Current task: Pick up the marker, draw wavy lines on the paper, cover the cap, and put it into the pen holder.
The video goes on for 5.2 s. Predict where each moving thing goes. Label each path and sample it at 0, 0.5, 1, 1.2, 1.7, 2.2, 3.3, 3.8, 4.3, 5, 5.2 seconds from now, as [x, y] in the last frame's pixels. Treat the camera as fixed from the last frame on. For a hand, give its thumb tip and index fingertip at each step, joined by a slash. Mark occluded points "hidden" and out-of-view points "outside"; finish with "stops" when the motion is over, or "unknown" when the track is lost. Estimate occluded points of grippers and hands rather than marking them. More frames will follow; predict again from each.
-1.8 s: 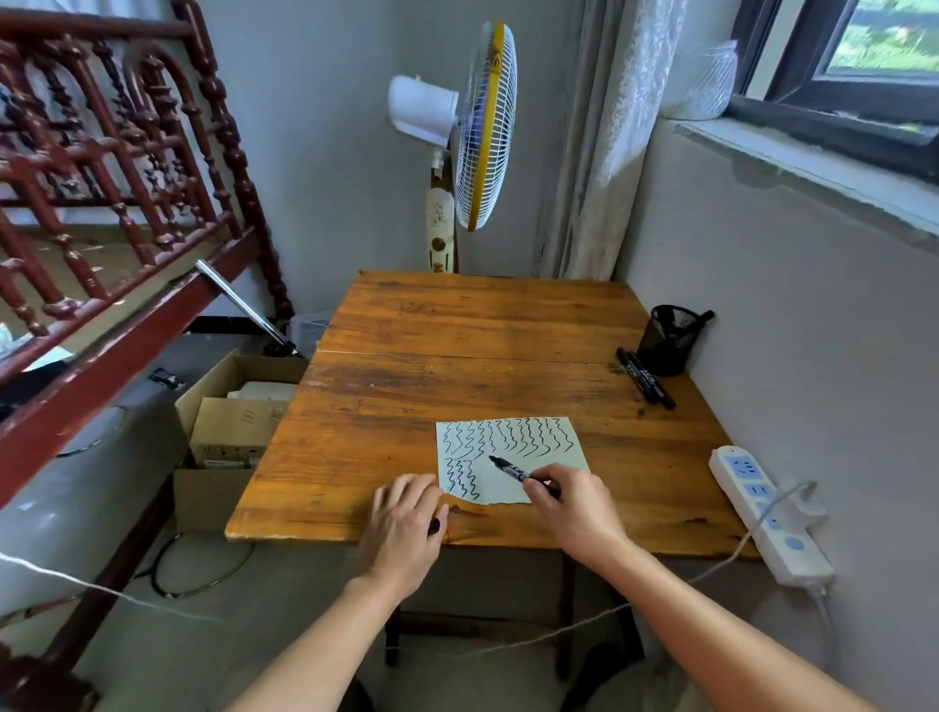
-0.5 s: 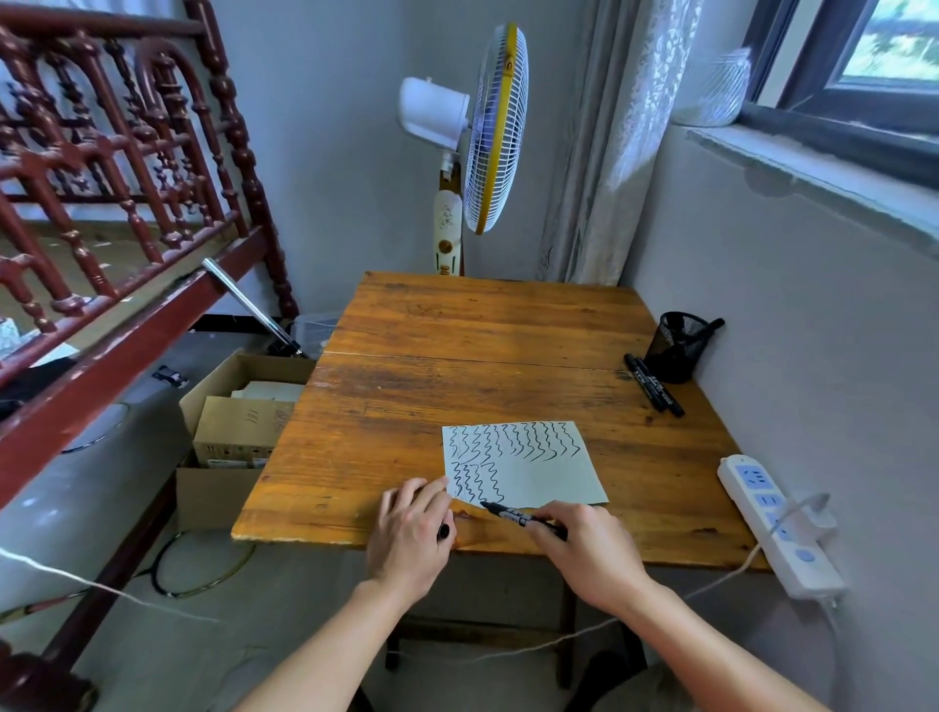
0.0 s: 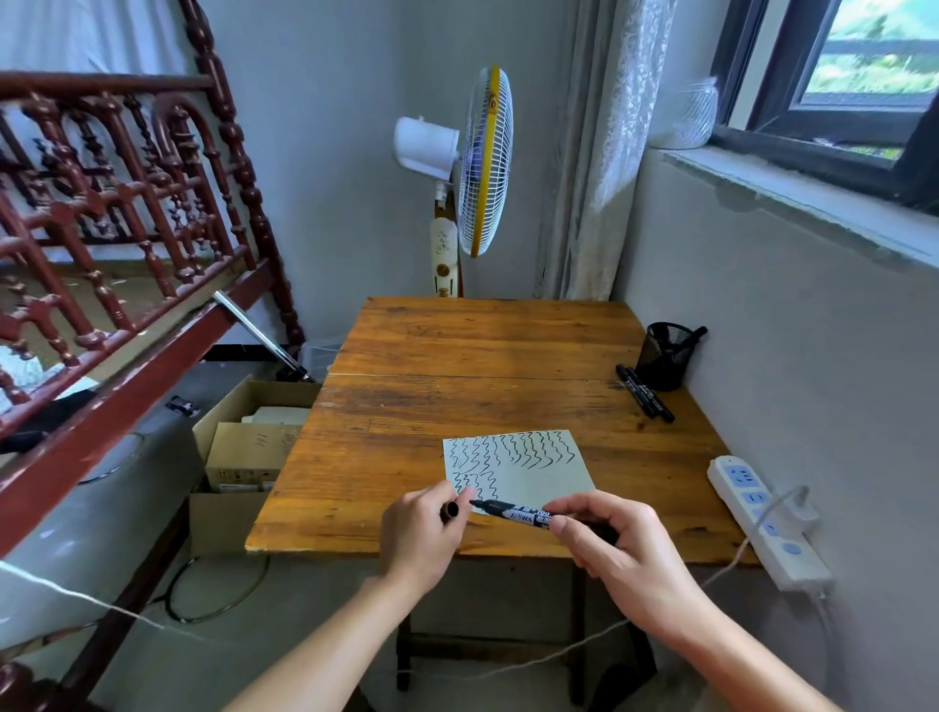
black marker: [537, 518] [546, 554] [543, 547] [618, 436] [686, 332] [673, 347] hidden hidden hidden hidden hidden
black marker: [637, 392] [637, 392] [637, 392] [637, 392] [637, 392] [637, 392] [567, 473] [521, 578] [545, 568] [532, 485] [526, 486]
left hand: [470, 491]/[451, 519] [511, 523]/[493, 548] [524, 529]/[507, 530] [489, 512]/[467, 484] [480, 502]/[443, 481] [482, 504]/[444, 483] [481, 510]/[456, 474] [504, 550]/[487, 573] [484, 562]/[465, 586] [459, 521]/[460, 513] [457, 523]/[460, 513]
right hand: [552, 518]/[542, 517] [550, 566]/[537, 540] [568, 543]/[559, 549] [650, 444]/[634, 439] [689, 321]/[687, 326] [680, 341]/[692, 342] [586, 473]/[580, 500] [531, 566]/[544, 603] [558, 582]/[547, 562] [536, 483]/[533, 476] [528, 484]/[525, 475]

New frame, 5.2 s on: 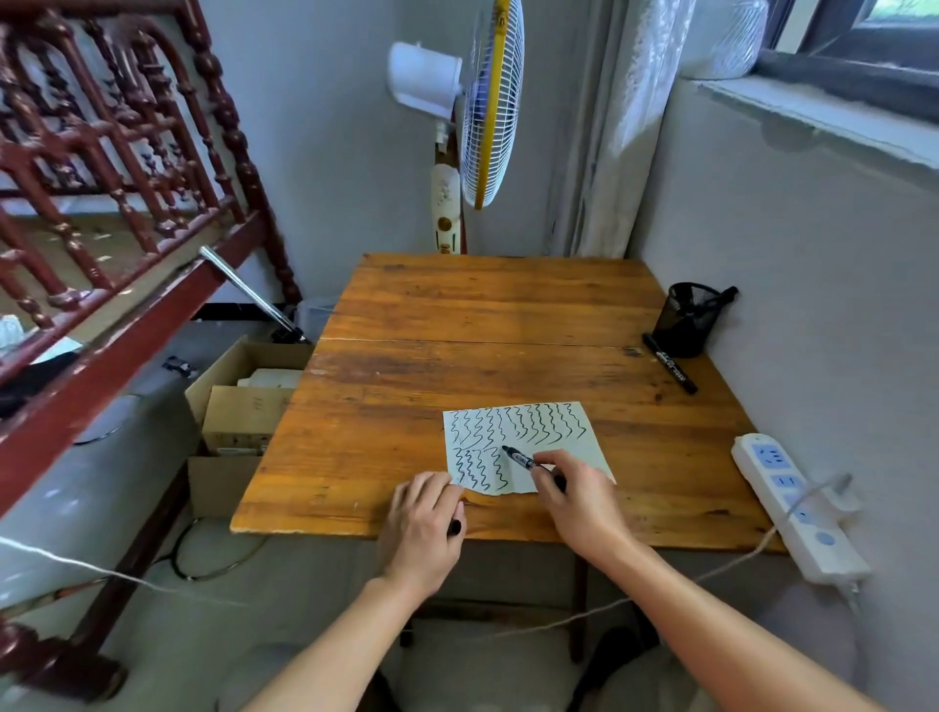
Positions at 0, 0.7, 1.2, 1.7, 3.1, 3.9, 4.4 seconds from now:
black marker: [534, 465] [541, 486] [549, 504] [545, 528] [705, 328] [706, 299] hidden
left hand: [458, 505]/[462, 493] [456, 510]/[463, 497] [457, 513]/[462, 496] [488, 489]/[467, 511] [479, 470]/[442, 438] [484, 476]/[439, 450] [482, 476]/[454, 448]
right hand: [536, 464]/[534, 453] [545, 483]/[541, 469] [557, 502]/[549, 485] [558, 521]/[552, 528] [726, 336]/[708, 326] [705, 296]/[717, 294] [663, 377]/[671, 393]

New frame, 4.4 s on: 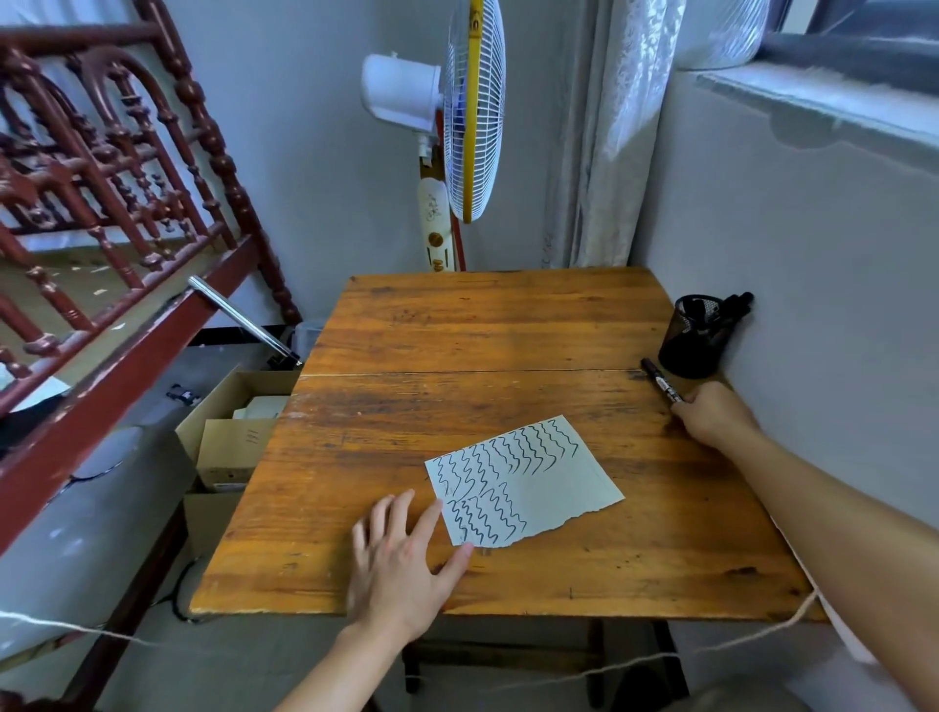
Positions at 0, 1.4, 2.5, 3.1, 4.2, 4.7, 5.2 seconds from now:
black marker: [669, 391] [628, 651] [559, 531] [582, 571] [533, 661] [552, 640] [741, 361]
left hand: [468, 538]/[439, 500] [461, 573]/[459, 545] [448, 573]/[457, 547] [448, 574]/[456, 548] [493, 627]/[475, 627] [516, 595]/[516, 601] [482, 546]/[453, 520]
right hand: [672, 405]/[682, 423] [630, 641]/[624, 637] [564, 521]/[567, 509] [587, 555]/[587, 543] [545, 682]/[531, 653] [572, 634]/[563, 652] [750, 364]/[741, 362]

